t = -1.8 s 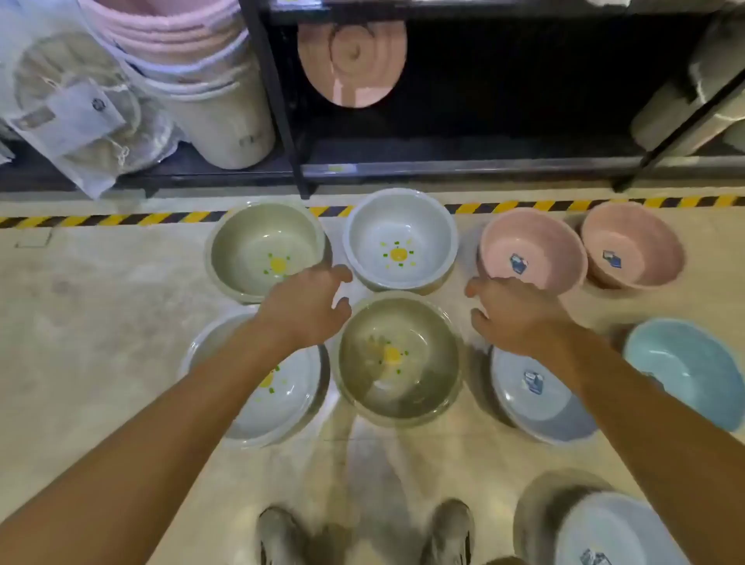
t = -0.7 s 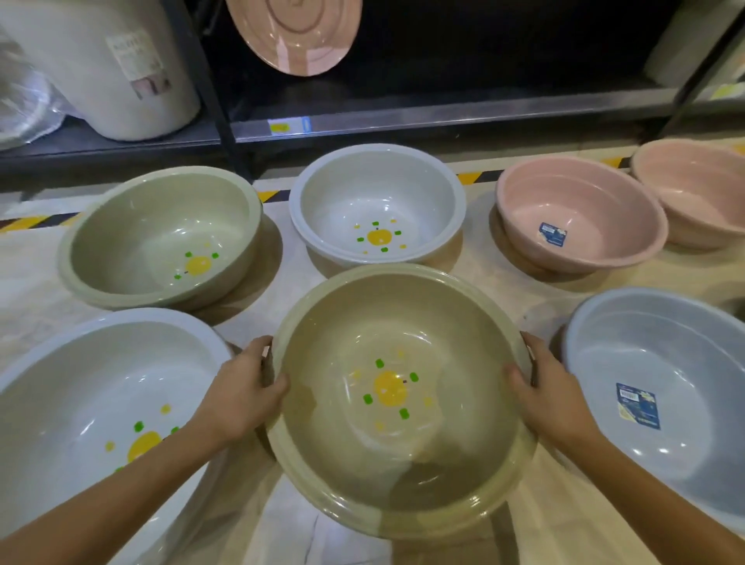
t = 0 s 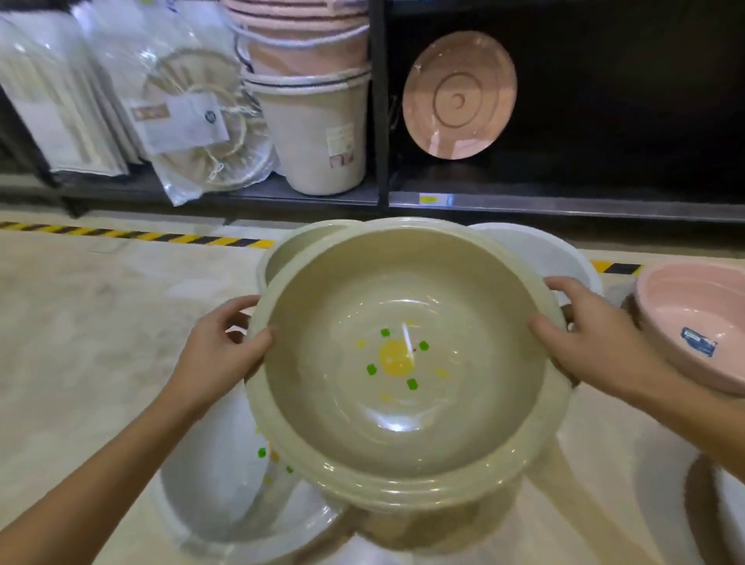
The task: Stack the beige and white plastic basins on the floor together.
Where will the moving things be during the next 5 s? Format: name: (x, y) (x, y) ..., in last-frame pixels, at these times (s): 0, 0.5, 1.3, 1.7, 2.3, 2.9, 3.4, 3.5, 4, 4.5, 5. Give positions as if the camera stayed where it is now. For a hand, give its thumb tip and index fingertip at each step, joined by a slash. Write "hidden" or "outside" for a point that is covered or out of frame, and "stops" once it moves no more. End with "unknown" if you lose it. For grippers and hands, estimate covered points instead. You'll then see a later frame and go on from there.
large beige-green basin with fruit print: (407, 363) (255, 412) (264, 438) (266, 437) (272, 417) (308, 352) stops
white basin with fruit print: (541, 253) (541, 253) (541, 253) (541, 253) (541, 253) (541, 253) (541, 253) (541, 253) (541, 253) (519, 279) (479, 243)
left hand: (272, 332)/(272, 301) (113, 399)/(119, 369) (149, 437)/(154, 403) (156, 440)/(158, 407) (175, 403)/(162, 393) (296, 261)/(300, 249) (421, 261)/(413, 243) (443, 260)/(437, 247) (457, 263)/(449, 260) (452, 282)/(447, 271) (388, 250)/(372, 234)
right hand: (530, 314)/(529, 284) (358, 347)/(360, 327) (359, 379)/(369, 362) (357, 380)/(368, 364) (355, 357)/(365, 342) (387, 264)/(401, 253) (498, 255)/(498, 246) (528, 251)/(529, 244) (572, 250)/(572, 239) (578, 269)/(579, 255) (541, 225)/(540, 205)

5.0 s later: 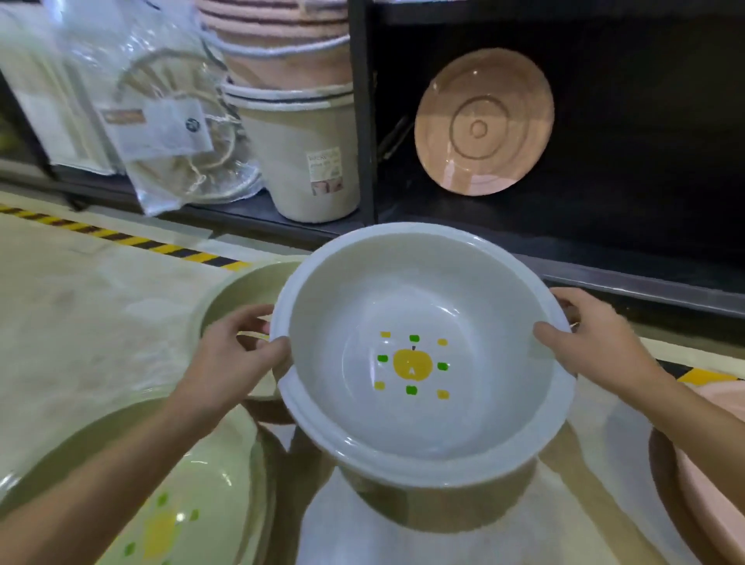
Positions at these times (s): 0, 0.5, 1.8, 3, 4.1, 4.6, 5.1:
white basin with fruit print: (421, 353) (132, 422) (132, 543) (148, 509) stops
small beige-green basin with fruit print: (244, 303) (244, 303) (244, 303) (244, 303) (289, 324) (276, 294) (122, 343)
left hand: (286, 346)/(284, 312) outside outside outside (218, 347)/(196, 329) (190, 322)/(171, 300) outside
right hand: (532, 325)/(538, 293) (267, 344)/(283, 305) (218, 469)/(233, 431) (34, 387)/(72, 362) (354, 294)/(358, 273) (352, 263)/(347, 246) (261, 276)/(253, 251)

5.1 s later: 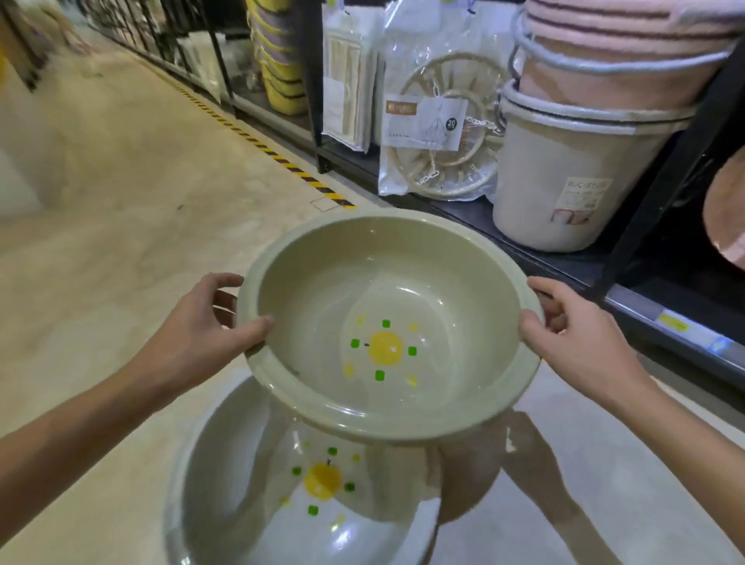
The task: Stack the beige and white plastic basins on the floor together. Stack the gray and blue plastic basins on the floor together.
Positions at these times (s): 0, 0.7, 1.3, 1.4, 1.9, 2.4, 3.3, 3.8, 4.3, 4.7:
small beige-green basin with fruit print: (390, 324) (287, 461) (298, 486) (296, 487) (291, 470) hidden hidden hidden hidden hidden
left hand: (282, 317)/(254, 277) (163, 501)/(130, 448) (188, 519)/(161, 471) (189, 520)/(161, 472) (287, 420)/(276, 407) unknown
right hand: (525, 310)/(521, 280) (421, 427)/(419, 379) (423, 453)/(422, 410) (422, 456)/(421, 412) (477, 420)/(481, 395) unknown

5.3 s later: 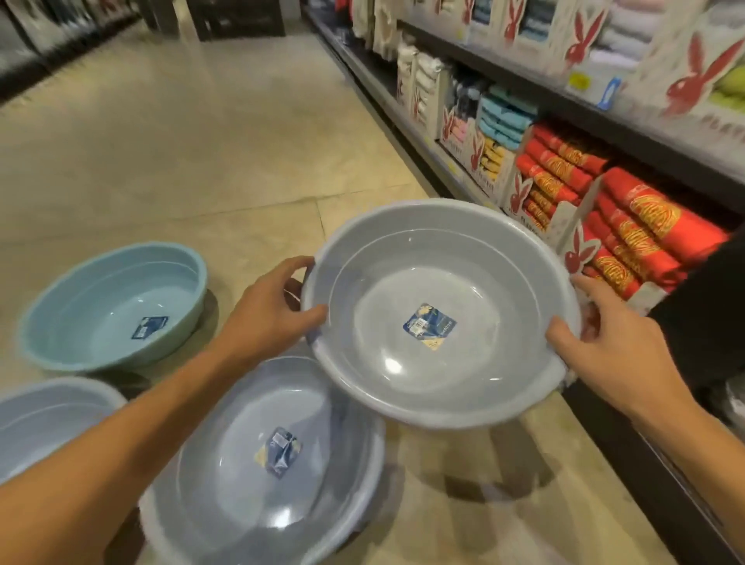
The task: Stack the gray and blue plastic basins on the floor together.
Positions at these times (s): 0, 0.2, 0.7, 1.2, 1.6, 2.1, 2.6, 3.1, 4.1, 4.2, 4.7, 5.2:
gray plastic basin with blue label: (441, 312) (367, 316) (268, 405) (271, 454) (283, 453) (284, 439) (284, 439) (284, 439) (284, 439) (284, 439) (284, 439) hidden
gray plastic basin with blue label: (47, 425) (47, 425) (47, 425) (47, 425) (47, 425) (47, 425) (47, 425) (47, 425) outside outside (157, 411) (281, 433)
left hand: (327, 308)/(322, 259) (233, 317)/(223, 261) (113, 440)/(97, 385) (137, 498)/(122, 447) (165, 499)/(143, 456) (133, 448)/(133, 420) outside outside outside outside outside (114, 484)/(109, 422)
right hand: (543, 319)/(565, 278) (482, 306)/(499, 259) (362, 368)/(375, 323) (352, 425)/(353, 382) (351, 427)/(355, 393) (340, 385)/(348, 369) (162, 368)/(175, 344) (56, 426)/(73, 405) (65, 411)/(53, 365) (71, 403)/(61, 355) (253, 353)/(248, 302) (360, 395)/(353, 348)

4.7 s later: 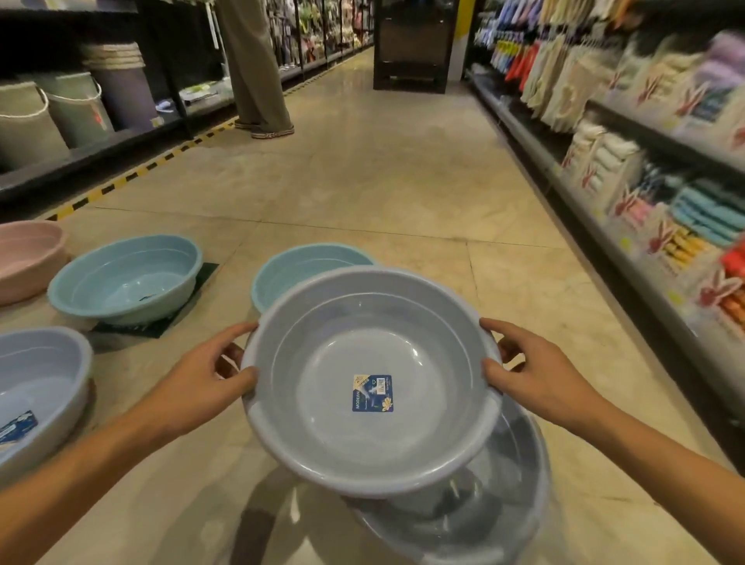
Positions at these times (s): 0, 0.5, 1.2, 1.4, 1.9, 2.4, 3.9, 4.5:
gray plastic basin with blue label: (372, 380) (436, 439) (429, 456) (429, 458) (428, 441) stops
teal-blue plastic basin: (305, 270) (305, 270) (305, 270) (305, 270) (305, 270) (305, 270) (323, 296) (387, 315)
left hand: (259, 369)/(259, 317) (349, 424)/(344, 375) (362, 441)/(353, 393) (360, 440)/(353, 394) (339, 343)/(332, 331) (303, 244)/(288, 235) (263, 280)/(251, 254) (303, 285)/(285, 235)
right hand: (479, 360)/(475, 318) (544, 431)/(537, 387) (530, 448)/(529, 404) (528, 445)/(527, 402) (496, 328)/(491, 312) (470, 252)/(467, 244) (378, 275)/(385, 255) (502, 283)/(500, 247)

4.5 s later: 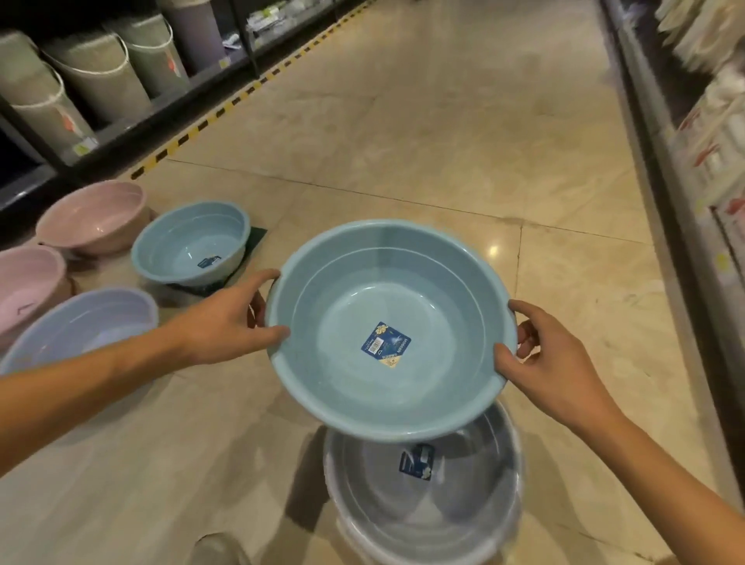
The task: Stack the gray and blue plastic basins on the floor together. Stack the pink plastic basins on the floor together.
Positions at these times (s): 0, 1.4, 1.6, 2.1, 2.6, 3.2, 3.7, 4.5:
teal-blue plastic basin: (391, 330) (421, 449) (420, 449) (425, 453) (415, 400) (415, 400) hidden hidden
left hand: (290, 324)/(284, 266) (347, 471)/(338, 424) (345, 472)/(334, 423) (345, 468)/(331, 419) (246, 349)/(243, 328) unknown
right hand: (492, 343)/(506, 295) (512, 487)/(527, 443) (508, 485)/(523, 444) (505, 481)/(523, 446) (399, 355)/(400, 332) unknown

